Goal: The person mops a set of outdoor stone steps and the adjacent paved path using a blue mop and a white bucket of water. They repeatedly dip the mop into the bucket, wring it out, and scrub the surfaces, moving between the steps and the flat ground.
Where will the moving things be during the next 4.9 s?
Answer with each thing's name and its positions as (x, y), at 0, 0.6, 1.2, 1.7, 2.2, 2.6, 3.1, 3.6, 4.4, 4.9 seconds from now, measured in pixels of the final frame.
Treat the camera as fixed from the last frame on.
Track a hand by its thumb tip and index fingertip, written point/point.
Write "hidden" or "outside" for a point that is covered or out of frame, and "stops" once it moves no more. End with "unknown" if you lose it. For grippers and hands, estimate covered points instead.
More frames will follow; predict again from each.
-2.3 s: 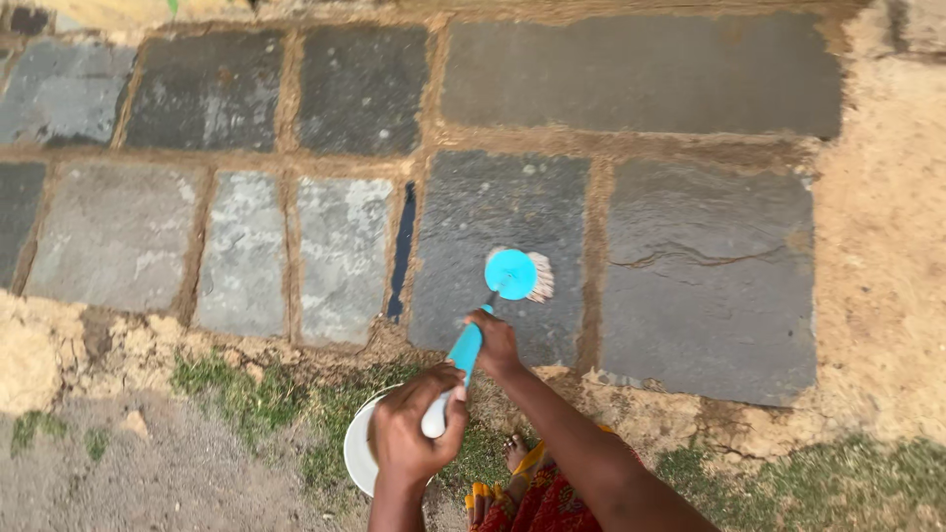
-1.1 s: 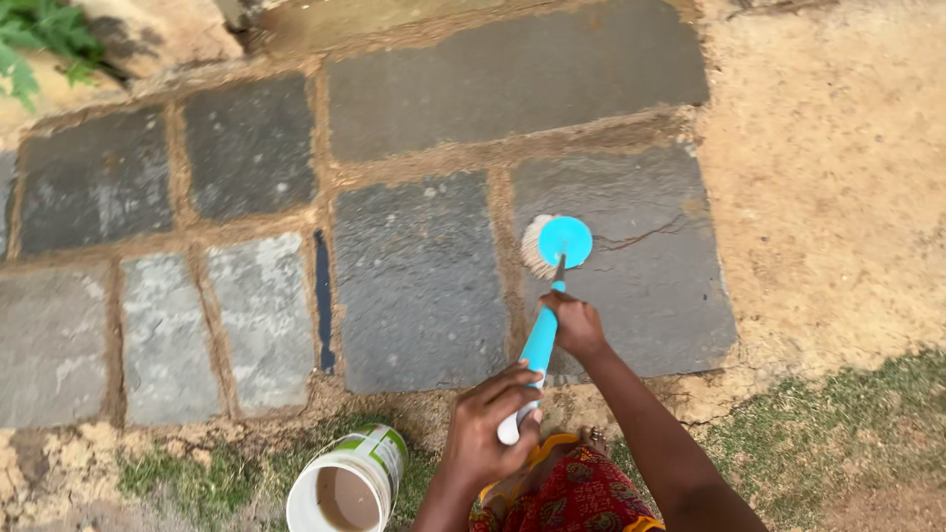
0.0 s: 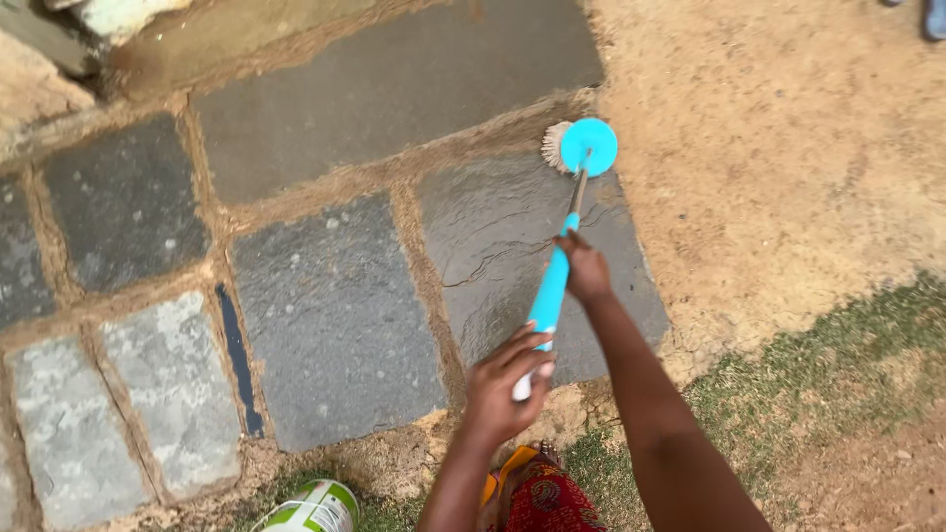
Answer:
blue-handled mop with round head: (569, 229) (598, 426) (445, 412) (573, 434) (551, 463) (408, 498) outside outside outside outside
left hand: (545, 363)/(551, 358) (514, 526)/(521, 521) outside outside outside outside outside outside outside outside
right hand: (549, 265)/(556, 240) (571, 412)/(577, 390) (440, 399)/(432, 386) (553, 414)/(554, 395) (536, 442)/(537, 422) (413, 475)/(408, 463) outside outside/(557, 516) outside outside

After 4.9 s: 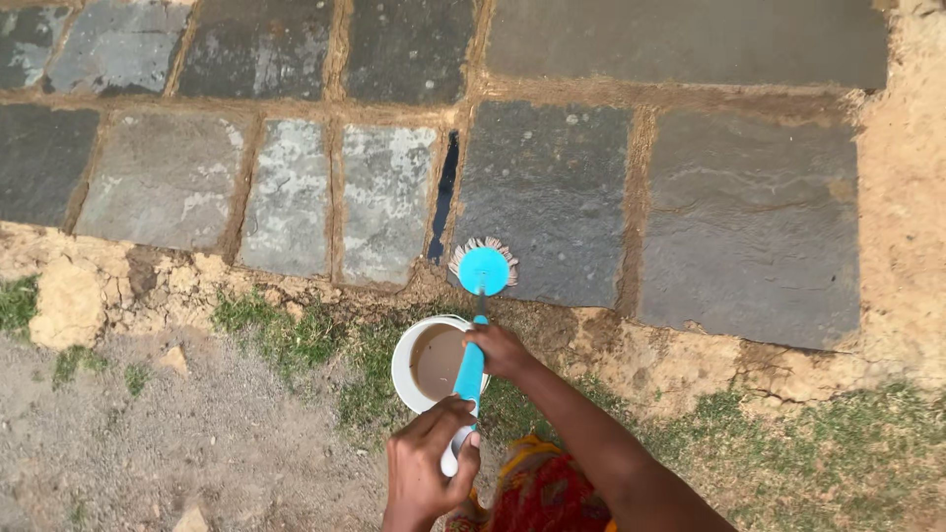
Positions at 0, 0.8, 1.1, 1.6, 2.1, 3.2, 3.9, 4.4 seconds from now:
blue-handled mop with round head: (479, 325) (601, 387) (581, 361) (505, 346) (471, 358) (465, 345) (397, 318) hidden
left hand: (470, 430)/(471, 418) (522, 463)/(518, 437) (527, 441)/(494, 379) (386, 357)/(374, 328) (341, 375)/(340, 366) (315, 375)/(297, 345) (261, 418)/(238, 390) (104, 284)/(60, 264)
right hand: (470, 359)/(466, 345) (570, 385)/(564, 370) (562, 369)/(558, 349) (484, 358)/(487, 338) (441, 375)/(445, 351) (429, 352)/(438, 340) (351, 268)/(363, 226) (145, 234)/(157, 194)

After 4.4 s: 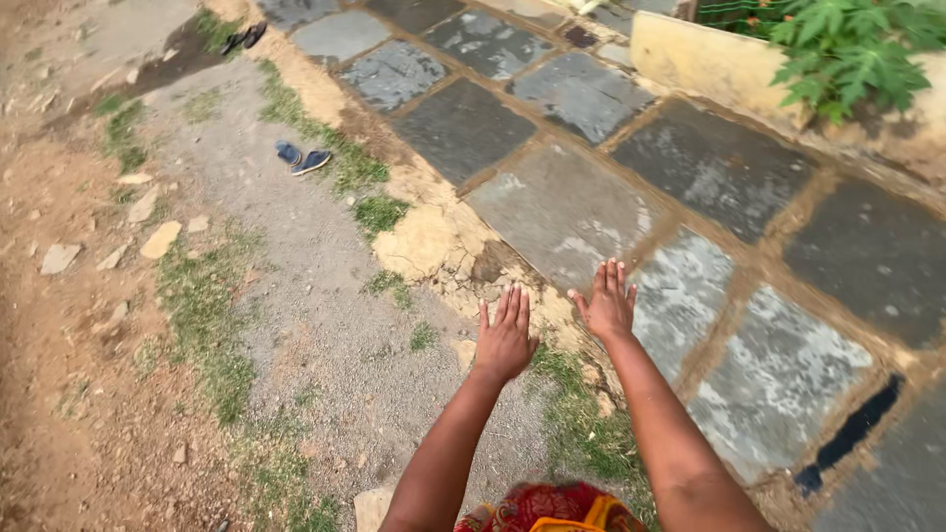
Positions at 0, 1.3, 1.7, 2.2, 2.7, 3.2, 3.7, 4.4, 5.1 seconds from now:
left hand: (540, 335)/(523, 291) (397, 144)/(385, 117) (375, 91)/(362, 66) (360, 53)/(352, 32) (327, 23)/(319, 4) outside outside outside outside
right hand: (570, 293)/(603, 264) (456, 129)/(481, 110) (440, 93)/(467, 75) (416, 58)/(441, 43) (391, 23)/(415, 8) outside outside outside outside

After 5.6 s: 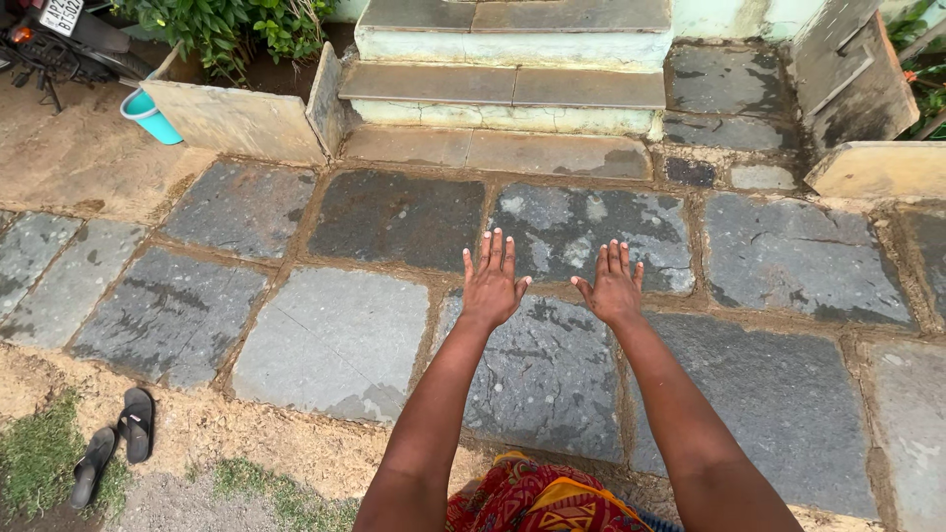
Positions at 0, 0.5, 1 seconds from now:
left hand: (528, 276)/(508, 238) (528, 270)/(509, 231) (525, 204)/(505, 164)
right hand: (573, 278)/(606, 245) (572, 272)/(604, 238) (567, 205)/(600, 169)

